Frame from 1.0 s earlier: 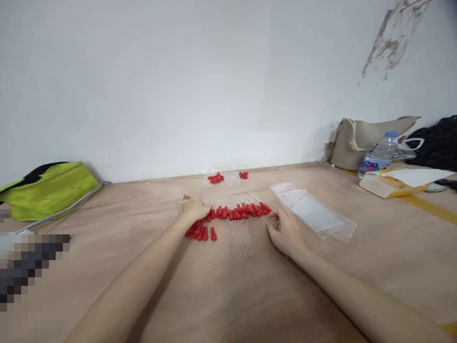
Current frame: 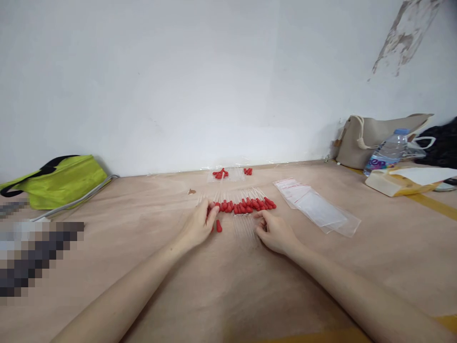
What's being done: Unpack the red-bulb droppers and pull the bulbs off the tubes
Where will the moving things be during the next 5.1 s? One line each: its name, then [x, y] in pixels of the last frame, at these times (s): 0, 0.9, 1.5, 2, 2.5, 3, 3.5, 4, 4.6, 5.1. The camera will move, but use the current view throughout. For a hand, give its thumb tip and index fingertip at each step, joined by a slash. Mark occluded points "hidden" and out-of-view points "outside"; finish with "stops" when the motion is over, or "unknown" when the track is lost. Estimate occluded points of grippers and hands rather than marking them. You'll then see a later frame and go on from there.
red rubber bulb: [211, 207] [229, 246] [207, 215] [195, 221] [194, 222] [194, 222] [194, 222] hidden hidden hidden
clear dropper tube: [216, 194] [241, 245] [246, 216] [251, 223] hidden hidden hidden hidden hidden hidden
red rubber bulb: hidden [197, 208] [197, 208] [197, 208] [197, 208] [197, 209] [188, 196] [226, 233] [231, 243] [212, 226]
clear dropper tube: hidden [199, 198] [199, 198] [199, 198] [199, 198] [199, 199] [195, 180] [240, 232] [242, 242] [250, 221]
left hand: [216, 207]/[215, 212] [226, 248]/[228, 249] [203, 219]/[207, 217] [192, 217]/[187, 218] [188, 213]/[188, 216] [198, 204]/[193, 211] [191, 197]/[190, 202] [227, 237]/[227, 234] [232, 244]/[231, 242] [211, 230]/[216, 228]
right hand: [261, 227]/[255, 219] [247, 244]/[247, 244] [259, 221]/[253, 218] [257, 222]/[251, 222] [246, 235]/[247, 220] [255, 220]/[254, 218] [255, 220]/[254, 217] [250, 233]/[242, 222] [248, 243]/[245, 242] [258, 225]/[252, 223]

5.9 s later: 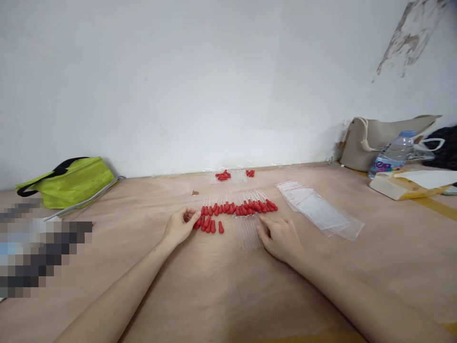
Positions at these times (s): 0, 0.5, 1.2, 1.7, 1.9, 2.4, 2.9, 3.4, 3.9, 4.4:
red rubber bulb: [203, 211] [203, 211] [220, 200] [226, 233] [230, 237] [231, 248] [229, 247] [185, 209] [190, 219] [190, 219]
clear dropper tube: hidden hidden [224, 187] [241, 232] [244, 237] [241, 248] [241, 247] [262, 218] [262, 231] hidden
left hand: [199, 213]/[197, 215] [203, 207]/[200, 208] [222, 197]/[219, 205] [225, 239]/[225, 237] [229, 243]/[232, 233] [233, 250]/[228, 251] [225, 246]/[224, 251] [184, 211]/[186, 208] [186, 212]/[183, 210] [242, 207]/[238, 206]
right hand: [261, 227]/[259, 223] [261, 223]/[258, 224] [262, 221]/[260, 220] [250, 238]/[243, 226] [248, 238]/[244, 236] [250, 247]/[249, 248] [253, 247]/[253, 249] [270, 220]/[264, 218] [265, 226]/[261, 224] [270, 213]/[264, 216]

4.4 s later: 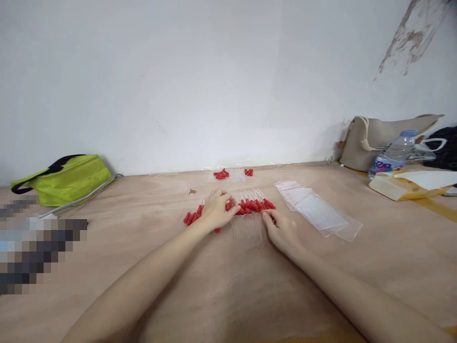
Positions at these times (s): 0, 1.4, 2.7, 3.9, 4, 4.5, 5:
red rubber bulb: [228, 206] [222, 227] [223, 251] [179, 217] [180, 218] [178, 221] [178, 221]
clear dropper tube: [231, 195] [238, 214] [236, 250] [225, 228] [225, 229] [226, 234] [226, 234]
left hand: [238, 206]/[234, 206] [215, 232]/[217, 233] [216, 246]/[219, 248] [183, 211]/[185, 213] [184, 211]/[186, 213] [220, 212]/[213, 214] [220, 204]/[216, 210]
right hand: [267, 213]/[261, 215] [262, 212]/[260, 206] [248, 248]/[248, 249] [219, 240]/[227, 235] [216, 247]/[226, 237] [266, 211]/[264, 213] [268, 217]/[264, 219]

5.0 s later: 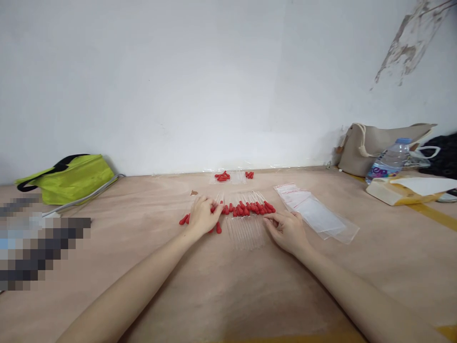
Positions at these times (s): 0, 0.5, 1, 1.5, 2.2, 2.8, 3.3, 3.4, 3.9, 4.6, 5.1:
red rubber bulb: [213, 208] [224, 237] [226, 247] [227, 251] [183, 205] [186, 216] [184, 217] [183, 217] hidden hidden hidden
clear dropper tube: [216, 198] [240, 237] [238, 247] [237, 251] [240, 217] [226, 228] [225, 231] [224, 231] [224, 231] hidden hidden
red rubber bulb: hidden hidden hidden hidden hidden [201, 211] [201, 211] [201, 211] [201, 209] [218, 237] [226, 246]
clear dropper tube: hidden hidden hidden hidden hidden hidden hidden hidden [204, 200] [241, 233] [236, 246]
left hand: [222, 205]/[218, 211] [218, 241]/[218, 237] [229, 252]/[230, 246] [226, 253]/[225, 256] [182, 210]/[181, 205] [191, 217]/[189, 213] [186, 214]/[187, 213] [188, 212]/[188, 213] [205, 208]/[201, 207] [220, 239]/[220, 235] [232, 251]/[233, 240]
right hand: [269, 219]/[265, 220] [249, 247]/[242, 232] [245, 248]/[242, 247] [245, 251]/[245, 252] [249, 222]/[242, 220] [225, 234]/[229, 233] [230, 240]/[232, 229] [241, 231]/[242, 225] [264, 224]/[262, 224] [252, 243]/[252, 215] [243, 247]/[240, 245]

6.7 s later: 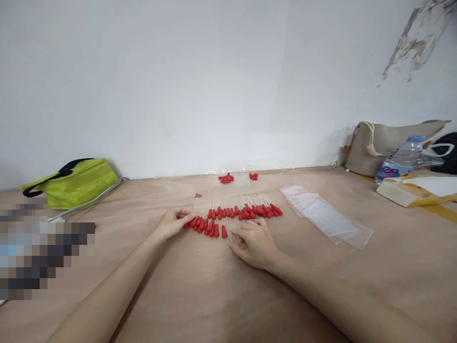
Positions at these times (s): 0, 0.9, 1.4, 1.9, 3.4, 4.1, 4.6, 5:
red rubber bulb: [210, 214] [210, 214] [206, 209] [230, 228] [241, 252] [223, 230] [187, 207] [186, 218]
clear dropper tube: hidden [212, 203] [212, 199] [245, 216] [252, 253] [259, 238] [249, 220] [238, 232]
left hand: [195, 215]/[192, 216] [207, 209]/[201, 210] [210, 199]/[208, 198] [230, 220]/[225, 229] [238, 251]/[238, 253] [221, 233]/[225, 230] [191, 208]/[186, 207] [192, 210]/[189, 218]
right hand: [233, 243]/[235, 239] [265, 227]/[261, 229] [269, 230]/[265, 233] [260, 237]/[256, 217] [259, 253]/[260, 256] [266, 241]/[265, 242] [257, 225]/[251, 223] [241, 238]/[240, 237]

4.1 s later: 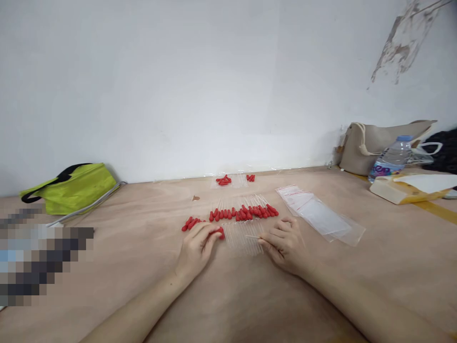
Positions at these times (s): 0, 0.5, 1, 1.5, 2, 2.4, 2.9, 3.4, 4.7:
red rubber bulb: [219, 231] [184, 209] [184, 220] [186, 223] hidden hidden hidden hidden hidden
clear dropper tube: [255, 237] [245, 220] [234, 233] hidden hidden hidden hidden hidden hidden
red rubber bulb: [211, 216] [211, 216] [211, 216] [211, 216] [209, 211] [206, 206] [224, 245] [232, 255] [187, 218]
clear dropper tube: hidden hidden hidden [214, 204] [213, 200] [211, 195] [239, 244] [242, 255] [257, 232]
left hand: [217, 234]/[222, 231] [188, 210]/[183, 210] [190, 212]/[186, 220] [193, 210]/[190, 212] unknown
right hand: [261, 240]/[260, 241] [253, 225]/[247, 224] [238, 239]/[237, 237] [265, 222]/[263, 220] [272, 228]/[268, 226] [270, 223]/[266, 214] [249, 251]/[242, 239] [250, 254]/[247, 254] [262, 233]/[257, 227]

